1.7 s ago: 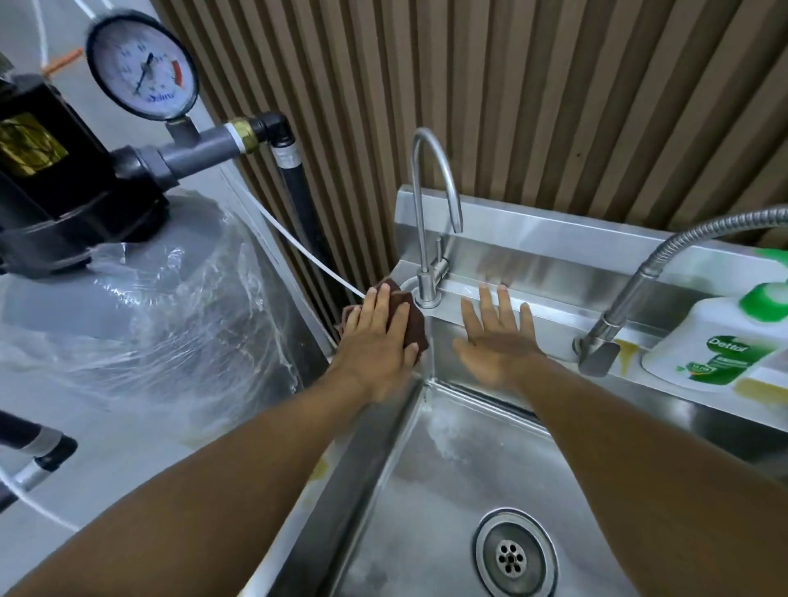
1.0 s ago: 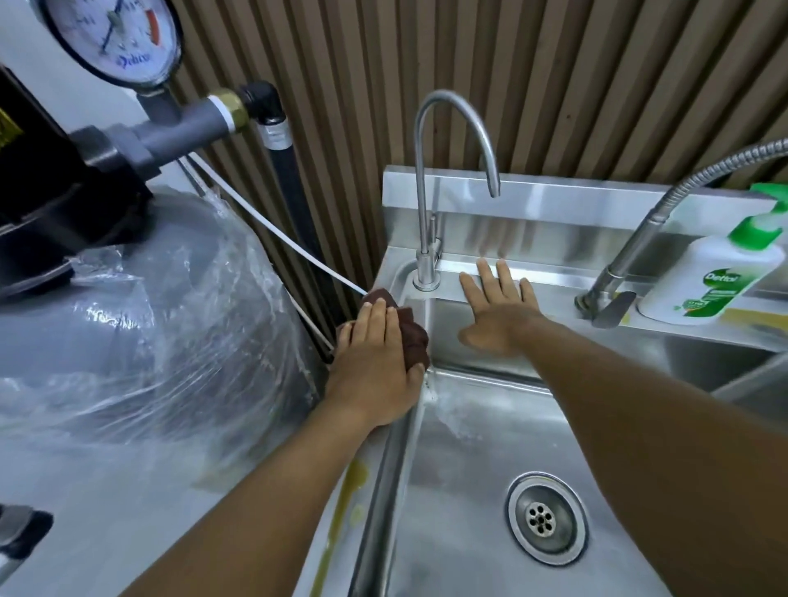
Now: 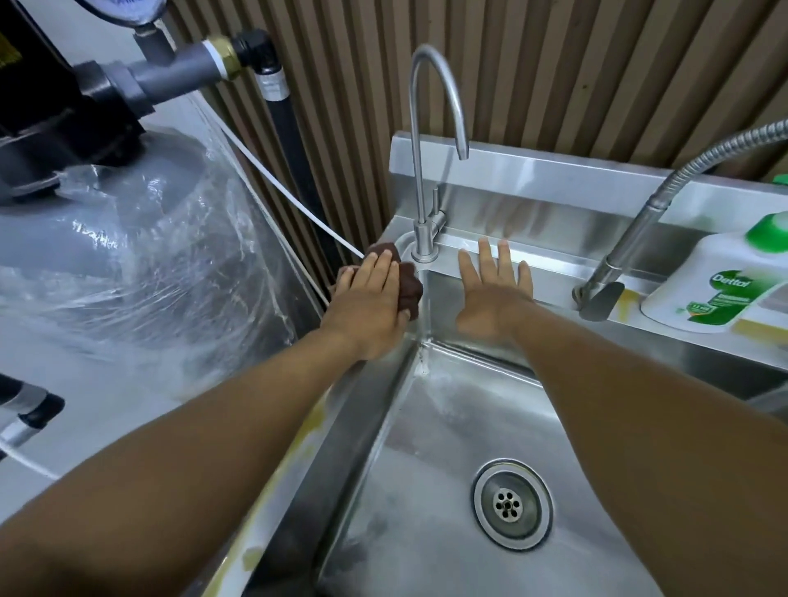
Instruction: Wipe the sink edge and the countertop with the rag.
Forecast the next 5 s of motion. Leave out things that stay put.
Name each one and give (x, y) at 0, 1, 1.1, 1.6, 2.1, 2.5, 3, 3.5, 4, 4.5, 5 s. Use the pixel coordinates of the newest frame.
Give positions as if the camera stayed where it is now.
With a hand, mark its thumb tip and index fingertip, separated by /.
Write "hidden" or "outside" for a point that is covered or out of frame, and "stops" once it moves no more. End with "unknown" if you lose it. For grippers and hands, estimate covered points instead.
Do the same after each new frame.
dark brown rag: (394, 279) (367, 349) (371, 328) (353, 357) (411, 260) (394, 275) (344, 366) (351, 354) (308, 435) (312, 417) (216, 568)
left hand: (407, 308)/(393, 259) (373, 388)/(387, 333) (386, 368)/(389, 309) (363, 395)/(350, 342) (420, 281)/(405, 226) (410, 302)/(398, 249) (352, 410)/(342, 361) (340, 369)/(351, 338) (286, 457)/(312, 414) (312, 450)/(329, 384) outside/(250, 521)
right hand: (471, 316)/(465, 250) (468, 307)/(462, 252) (469, 307)/(464, 251) (472, 309)/(463, 251) (465, 315)/(464, 250) (467, 316)/(464, 251) (478, 312)/(466, 251) (342, 376)/(341, 358) (300, 460)/(289, 470) (303, 415)/(309, 401) (216, 531)/(220, 587)

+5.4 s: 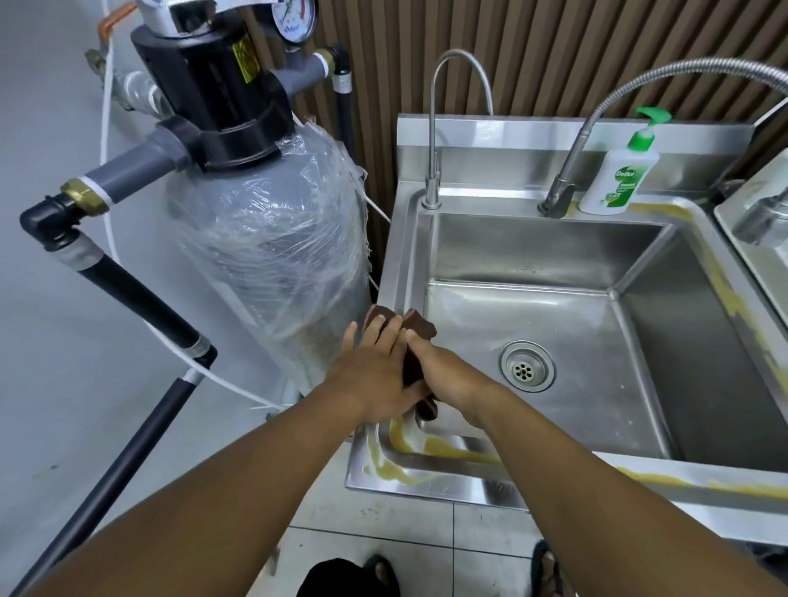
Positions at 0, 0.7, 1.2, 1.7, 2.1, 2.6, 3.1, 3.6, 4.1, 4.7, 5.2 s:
dark brown rag: (406, 347) (400, 436) (400, 430) (394, 421) (402, 423) (407, 345) (406, 325) (399, 419) (400, 447) (404, 422) (408, 325)
left hand: (432, 380)/(409, 325) (454, 513)/(397, 450) (473, 547)/(391, 420) (447, 552)/(367, 416) (451, 571)/(384, 424) (431, 461)/(393, 331) (424, 412)/(397, 309) (439, 560)/(379, 418) (462, 588)/(376, 443) (447, 592)/(386, 428) (437, 433)/(398, 317)
right hand: (408, 330)/(400, 351) (405, 454)/(416, 462) (407, 469)/(410, 427) (396, 472)/(386, 421) (399, 477)/(394, 422) (405, 363)/(409, 349) (413, 345)/(416, 333) (410, 464)/(400, 440) (415, 513)/(397, 455) (387, 481)/(386, 426) (395, 343)/(400, 329)

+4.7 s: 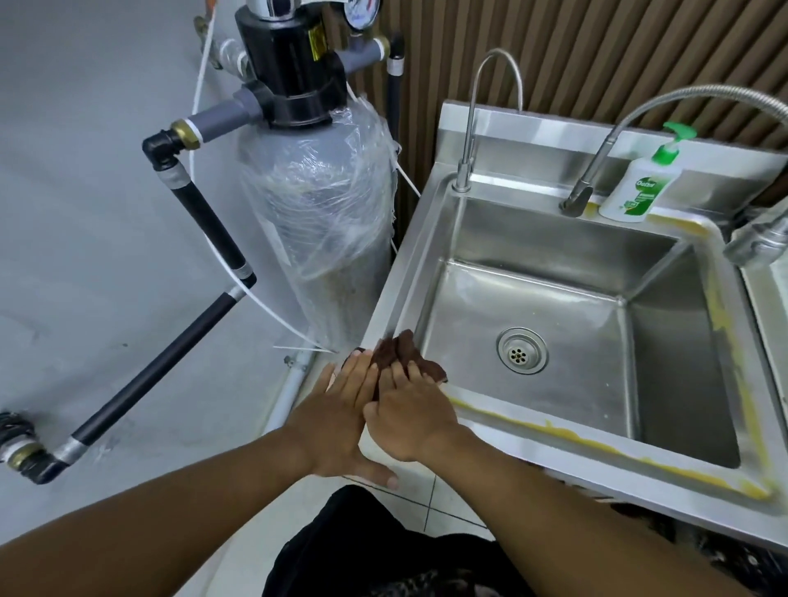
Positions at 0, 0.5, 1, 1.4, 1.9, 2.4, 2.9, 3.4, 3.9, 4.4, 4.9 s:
dark brown rag: (394, 357) (414, 285) (433, 229) (437, 219) (409, 286) (394, 350) (428, 393) (439, 389) (516, 414) (476, 399) (424, 385)
left hand: (400, 482)/(379, 360) (420, 372)/(407, 277) (457, 304)/(422, 228) (461, 289)/(427, 222) (418, 360)/(400, 280) (396, 452)/(376, 351) (455, 521)/(407, 406) (443, 496)/(410, 380) (536, 545)/(487, 404) (455, 520)/(442, 389) (401, 512)/(396, 372)
right hand: (371, 396)/(380, 360) (400, 296)/(408, 288) (421, 244)/(423, 236) (431, 241)/(431, 234) (404, 306)/(405, 290) (376, 393)/(379, 372) (427, 437)/(426, 420) (427, 437)/(422, 393) (514, 481)/(504, 423) (437, 492)/(458, 401) (397, 462)/(412, 383)

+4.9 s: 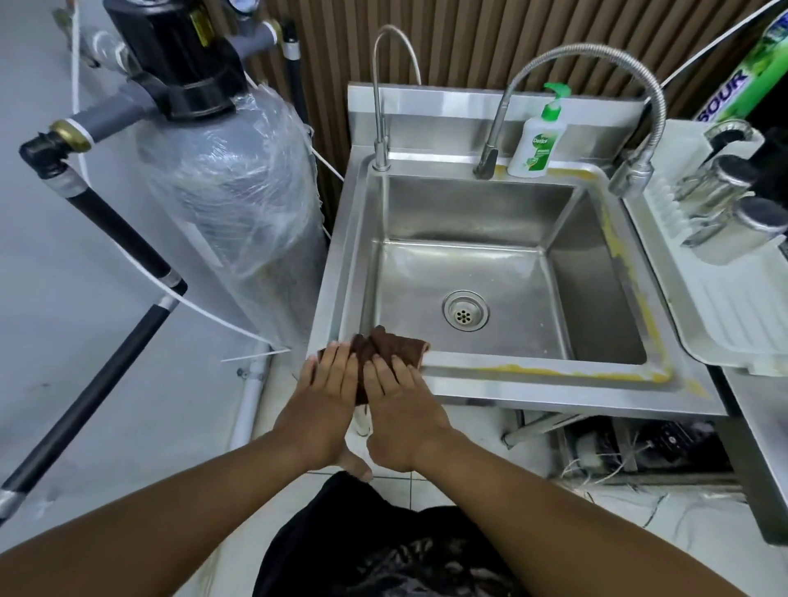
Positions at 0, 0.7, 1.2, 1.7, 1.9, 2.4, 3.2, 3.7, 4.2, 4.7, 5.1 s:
dark brown rag: (379, 353) (420, 354) (437, 356) (537, 367) (483, 362) (354, 344) (499, 355) (611, 369) (516, 359) (372, 348) (395, 353)
left hand: (380, 473)/(351, 348) (387, 453)/(385, 348) (415, 454)/(408, 346) (497, 470)/(501, 352) (448, 468)/(448, 350) (322, 465)/(318, 347) (474, 467)/(476, 345) (575, 474)/(578, 353) (467, 444)/(483, 348) (324, 451)/(335, 352) (412, 395)/(395, 346)
right hand: (367, 430)/(368, 355) (370, 443)/(399, 355) (389, 440)/(422, 357) (488, 456)/(517, 363) (442, 436)/(465, 355) (310, 442)/(335, 347) (456, 440)/(485, 350) (561, 438)/(591, 360) (449, 428)/(496, 354) (308, 436)/(348, 350) (416, 395)/(407, 356)

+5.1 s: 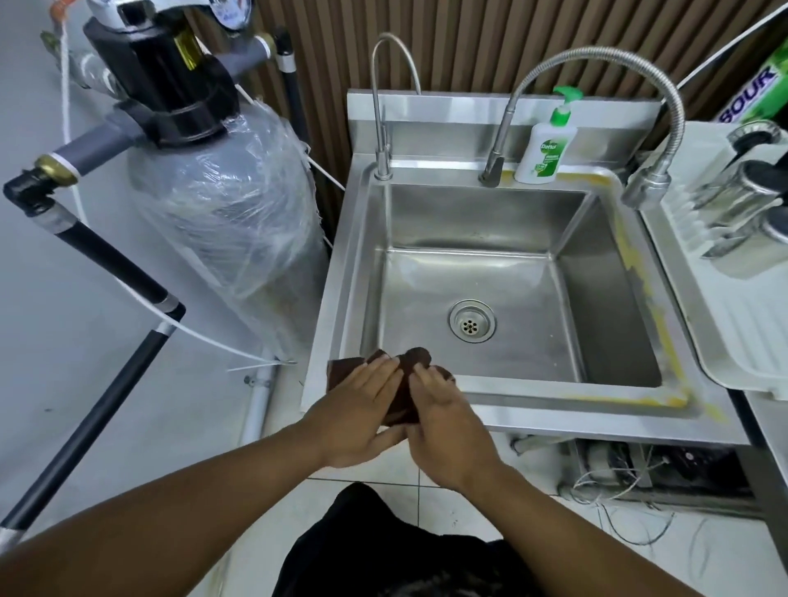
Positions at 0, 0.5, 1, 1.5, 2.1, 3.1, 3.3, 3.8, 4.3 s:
dark brown rag: (396, 378) (461, 385) (463, 391) (448, 379) (496, 387) (677, 411) (684, 407) (668, 415) (604, 408)
left hand: (413, 424)/(397, 369) (510, 416)/(457, 402) (465, 463)/(455, 376) (462, 486)/(475, 393) (447, 406)/(460, 375) (556, 357)/(541, 340) (555, 356)/(542, 339) (549, 369)/(540, 349) (531, 364)/(527, 350)
right hand: (418, 424)/(409, 379) (507, 416)/(524, 361) (515, 418)/(536, 360) (447, 428)/(452, 390) (456, 398)/(492, 369) (677, 413)/(720, 397) (653, 407)/(683, 389) (664, 412)/(699, 398) (588, 406)/(613, 387)

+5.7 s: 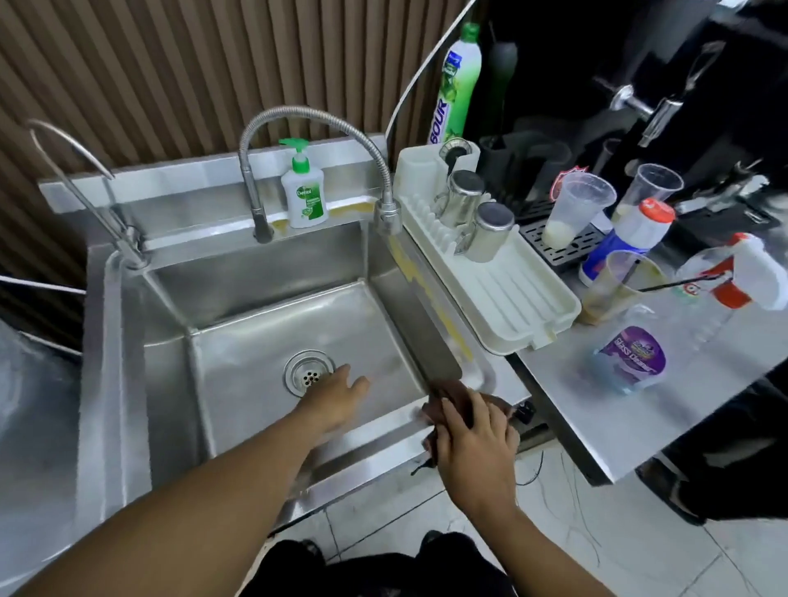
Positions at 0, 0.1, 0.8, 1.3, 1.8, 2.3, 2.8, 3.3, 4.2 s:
dark brown rag: (463, 409) (482, 398) (483, 373) (464, 345) (458, 342) (448, 330) (421, 286) (418, 278) (408, 259)
flexible metal hose faucet: (308, 113) (308, 113) (306, 113) (277, 124) (228, 135) (208, 139) (209, 140) (204, 139) (200, 150)
left hand: (366, 375)/(349, 366) (365, 357)/(347, 344) (409, 210)/(395, 198) (371, 250)/(348, 240) (267, 280)/(230, 263) (225, 234)/(261, 247) (272, 167)/(240, 160) (242, 162)/(242, 171) (255, 185)/(253, 197)
right hand: (445, 436)/(445, 416) (466, 433)/(475, 409) (456, 390)/(463, 360) (435, 364)/(439, 328) (451, 401)/(447, 371) (439, 356)/(445, 321) (428, 326)/(425, 298) (410, 303)/(417, 280) (401, 283)/(407, 261)

